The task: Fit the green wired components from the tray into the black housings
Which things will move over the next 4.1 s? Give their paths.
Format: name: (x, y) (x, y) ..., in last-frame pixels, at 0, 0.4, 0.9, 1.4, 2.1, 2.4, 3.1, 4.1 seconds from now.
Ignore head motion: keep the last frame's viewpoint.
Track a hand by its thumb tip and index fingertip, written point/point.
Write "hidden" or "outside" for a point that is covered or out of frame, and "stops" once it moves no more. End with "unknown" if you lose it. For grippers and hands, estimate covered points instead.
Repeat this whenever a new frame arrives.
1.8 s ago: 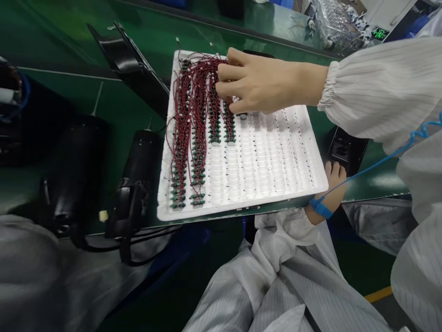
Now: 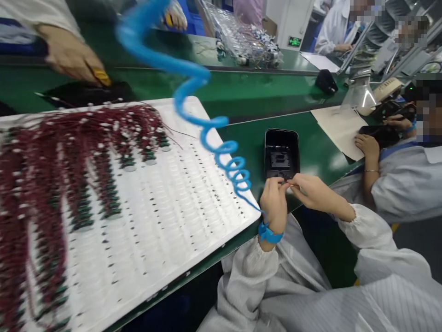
green component with red wire: (286, 184) (289, 177) hidden hidden hidden hidden hidden (278, 174)
left hand: (282, 185)/(284, 182) (286, 182)/(289, 175) (277, 185)/(278, 174) (278, 183)/(269, 169) (278, 183)/(270, 170) (277, 185)/(271, 170) (279, 184)/(280, 171) (279, 185)/(275, 174)
right hand: (292, 187)/(292, 192) (291, 182)/(290, 181) (286, 175)/(287, 178) (282, 175)/(283, 176) (280, 173)/(283, 175) (283, 167)/(283, 172) (279, 163)/(278, 161) (289, 173)/(281, 178)

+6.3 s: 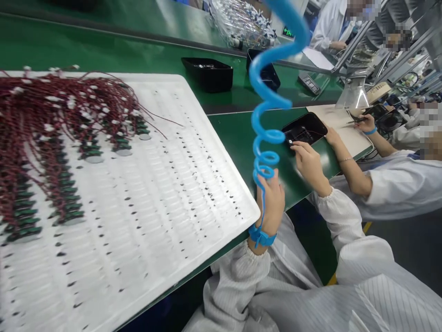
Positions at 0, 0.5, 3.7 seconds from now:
black plastic housing: (305, 130) (365, 137) (365, 137)
black plastic housing: (262, 70) (252, 66) (259, 148)
left hand: (276, 186)/(277, 171) (277, 189)/(279, 173) (283, 180)/(277, 168)
right hand: (296, 151)/(287, 149) (249, 98)/(251, 82) (302, 160)/(306, 159)

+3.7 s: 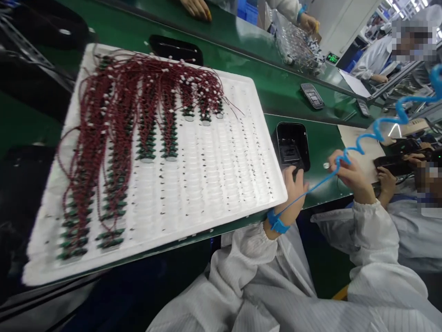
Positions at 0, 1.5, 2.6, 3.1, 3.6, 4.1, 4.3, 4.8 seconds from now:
black plastic housing: (293, 148) (294, 148) (291, 144) (291, 141) (287, 137) (289, 138) stops
green component with red wire: (327, 166) (307, 176) (292, 171) (292, 165) (292, 163) stops
left hand: (304, 182)/(302, 171) (301, 181)/(309, 171) (295, 185)/(301, 181) (296, 187)/(305, 180) (298, 188)/(305, 179) (299, 188)/(302, 181) stops
right hand: (331, 166)/(333, 167) (308, 178)/(303, 173) (294, 168)/(293, 173) (290, 159)/(295, 157) (290, 154)/(285, 157) (300, 163)/(289, 164) (300, 163)/(289, 163) (296, 161)/(290, 164)

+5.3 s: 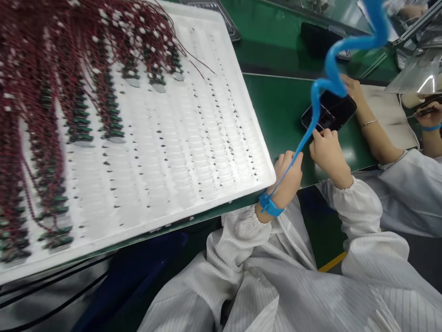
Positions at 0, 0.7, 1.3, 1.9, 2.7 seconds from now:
black plastic housing: (329, 111) (351, 102) outside stops
left hand: (295, 165)/(301, 157) (296, 168)/(301, 159) (297, 174)/(300, 175) (289, 175)/(296, 176) (290, 177)/(297, 177)
right hand: (314, 141)/(311, 130) (303, 124)/(294, 111) (270, 70)/(263, 73) (265, 64)/(260, 67) (264, 62)/(260, 68)

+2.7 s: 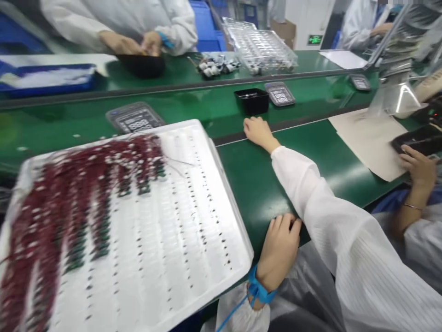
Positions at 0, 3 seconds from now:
left hand: (289, 229)/(297, 226) (302, 229)/(303, 227)

